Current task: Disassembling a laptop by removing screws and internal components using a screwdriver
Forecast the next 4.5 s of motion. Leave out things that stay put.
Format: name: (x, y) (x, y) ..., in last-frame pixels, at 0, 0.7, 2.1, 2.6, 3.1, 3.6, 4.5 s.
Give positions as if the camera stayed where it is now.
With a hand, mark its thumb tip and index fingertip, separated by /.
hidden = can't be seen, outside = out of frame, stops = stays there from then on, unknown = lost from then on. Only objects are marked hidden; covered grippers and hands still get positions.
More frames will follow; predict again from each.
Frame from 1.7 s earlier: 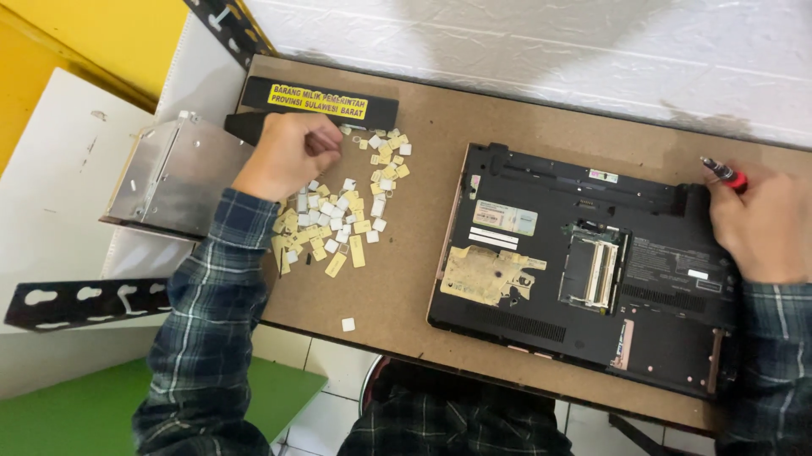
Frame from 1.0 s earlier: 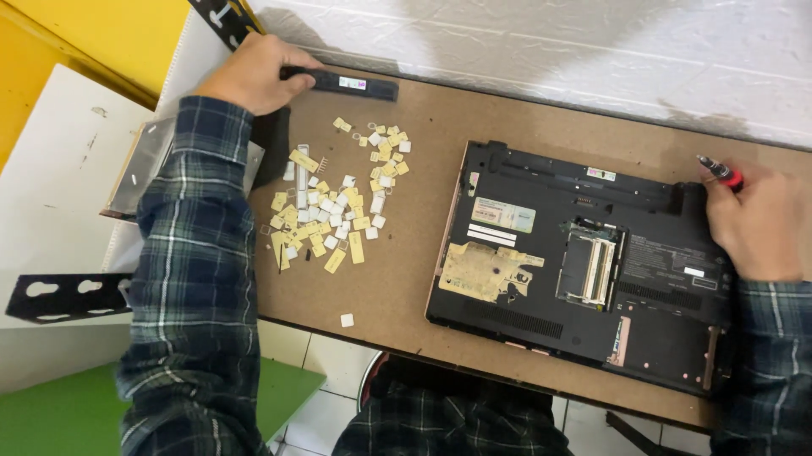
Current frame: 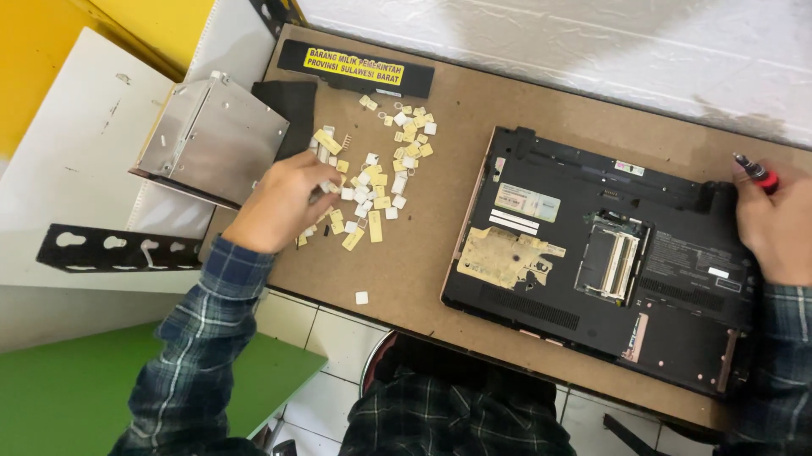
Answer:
left hand: (336, 198)/(337, 187) (349, 213)/(342, 194) (304, 186)/(308, 188) (308, 218)/(309, 200) (273, 192)/(273, 190) (301, 217)/(296, 213) (430, 243)/(439, 239)
right hand: (740, 167)/(756, 205) (736, 163)/(741, 197) (743, 163)/(752, 187) (744, 163)/(748, 183) (742, 164)/(753, 191) (744, 162)/(740, 172) (747, 172)/(752, 192)

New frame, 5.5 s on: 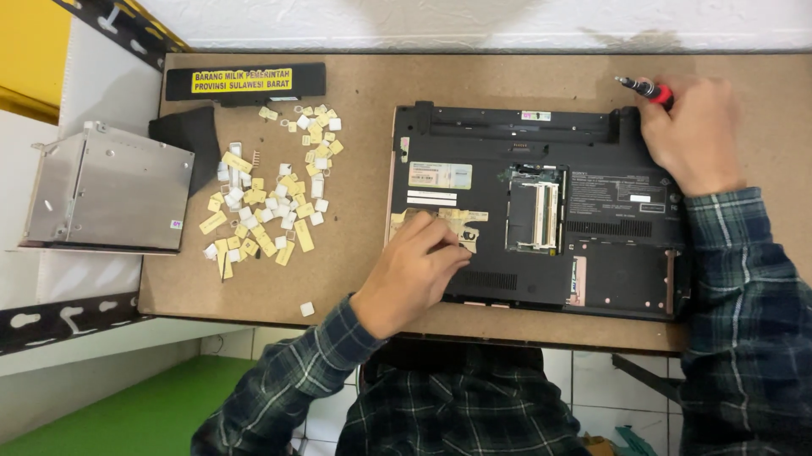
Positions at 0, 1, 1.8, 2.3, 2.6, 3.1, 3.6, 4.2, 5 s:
red and black screwdriver: (658, 94) (609, 159) (348, 243) (415, 257) (430, 261) (453, 261) (478, 249) (484, 247) (475, 250)
left hand: (467, 252)/(464, 255) (437, 235)/(436, 213) (323, 239)/(337, 230) (418, 262)/(414, 243) (438, 271)/(436, 246) (472, 273)/(460, 247) (493, 260)/(476, 242) (483, 251)/(485, 231) (500, 292)/(483, 236)
right hand: (640, 88)/(658, 126) (599, 141)/(568, 150) (491, 172)/(508, 124) (493, 175)/(504, 138) (492, 175)/(504, 139) (494, 188)/(496, 154) (472, 253)/(460, 253) (471, 271)/(456, 256) (462, 275)/(460, 260)

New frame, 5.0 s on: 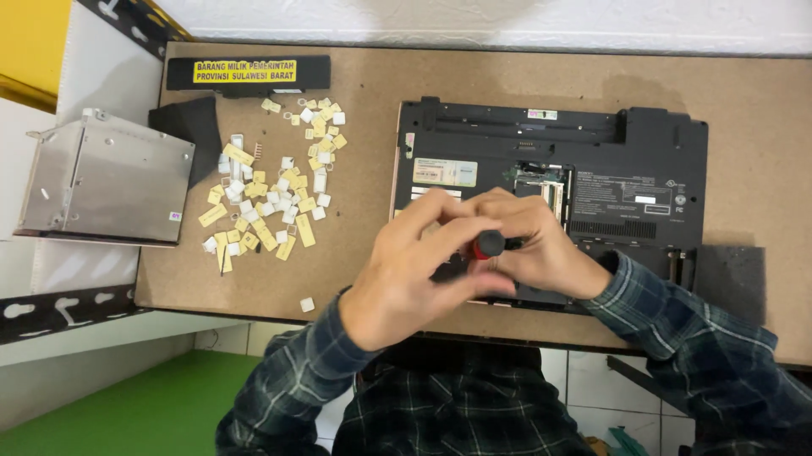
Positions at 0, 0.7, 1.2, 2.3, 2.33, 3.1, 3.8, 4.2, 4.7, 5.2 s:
red and black screwdriver: (485, 246) (489, 255) (488, 241) (459, 235) (454, 234) (418, 237) (394, 222) (414, 234) (461, 269) (443, 253)
left hand: (509, 289)/(494, 232) (501, 266)/(502, 215) (491, 252)/(499, 221) (464, 247)/(467, 219) (459, 244)/(463, 218) (415, 241)/(413, 219) (390, 233)/(379, 202) (413, 246)/(402, 209) (465, 272)/(475, 251) (453, 266)/(448, 233)
right hand: (470, 271)/(467, 256) (483, 263)/(452, 258) (490, 263)/(452, 248) (516, 220)/(502, 196) (518, 214)/(505, 194) (475, 266)/(465, 258) (465, 260)/(467, 261) (498, 209)/(500, 210) (493, 216)/(491, 215) (493, 216)/(489, 214)

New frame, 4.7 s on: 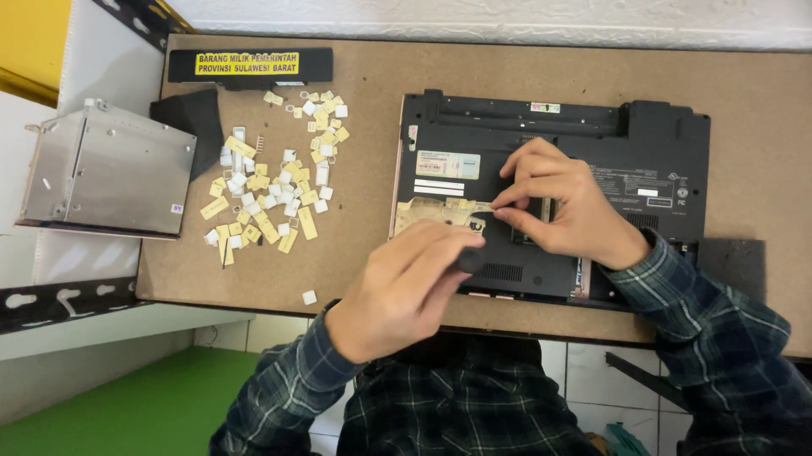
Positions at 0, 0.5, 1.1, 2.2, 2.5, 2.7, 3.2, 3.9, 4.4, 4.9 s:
red and black screwdriver: (466, 260) (449, 243) (449, 230) (488, 252) (491, 250) (489, 243) (481, 254) (486, 241) (484, 253) (487, 253)
left hand: (470, 263)/(480, 242) (459, 256)/(454, 223) (456, 238)/(455, 208) (511, 276)/(494, 238) (499, 256)/(511, 224) (522, 280)/(499, 214) (517, 276)/(503, 220) (501, 248)/(497, 215) stops
right hand: (496, 210)/(494, 209) (497, 209)/(493, 208) (495, 209)/(494, 208) (478, 256)/(472, 267) (486, 256)/(454, 245) (470, 264)/(471, 259) (471, 274)/(461, 261) (473, 258)/(462, 255) (486, 264)/(450, 253) (469, 259)/(456, 256)

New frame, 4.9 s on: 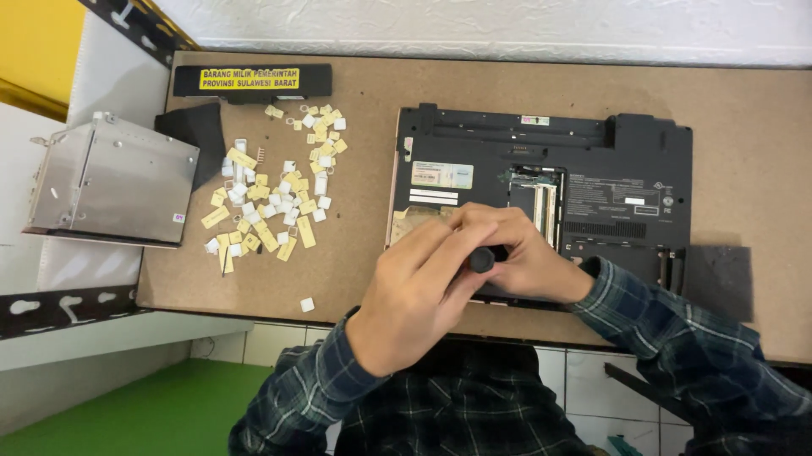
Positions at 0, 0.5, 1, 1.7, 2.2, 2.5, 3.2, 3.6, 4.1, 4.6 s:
red and black screwdriver: (478, 260) (469, 263) (469, 252) (471, 243) (468, 244) (474, 250) (490, 231) (644, 116) (589, 112) (579, 115)
left hand: (489, 260)/(490, 227) (480, 259)/(486, 219) (497, 263)/(478, 227) (472, 248)/(489, 214) (470, 250)/(489, 205) (477, 254)/(490, 210) (470, 250)/(475, 198) (298, 210)/(303, 192) (336, 217)/(334, 217) (348, 261)/(353, 252)
right hand: (461, 266)/(449, 263) (473, 270)/(440, 246) (479, 270)/(441, 248) (472, 256)/(450, 254) (476, 255)/(456, 253) (471, 268)/(442, 241) (459, 265)/(437, 248) (592, 172)/(564, 164) (580, 125)/(587, 117) (580, 128)/(589, 118)

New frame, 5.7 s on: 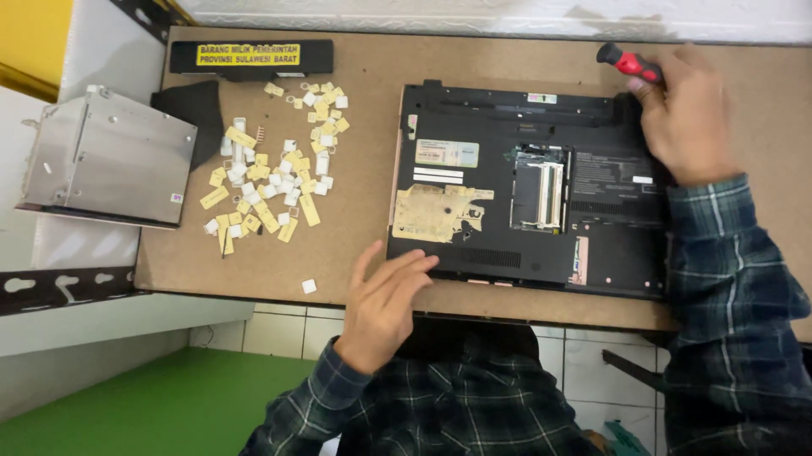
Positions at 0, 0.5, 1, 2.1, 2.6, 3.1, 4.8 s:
black laptop: (535, 191) (538, 189) (531, 196) (535, 207) (555, 185) (568, 182) (566, 182)
red and black screwdriver: (633, 66) (649, 66) (652, 58) (642, 60) (738, 13) outside hidden
left hand: (419, 280)/(431, 283) (389, 265)/(399, 266) (361, 243)/(371, 245) (365, 78)/(370, 72) (344, 76)/(340, 72) (379, 98)/(380, 100) (377, 97)/(384, 96)
right hand: (633, 80)/(640, 66) (653, 85)/(660, 80) (646, 76)/(666, 107) (635, 82)/(658, 90) (731, 29)/(751, 59) outside/(777, 86) unknown

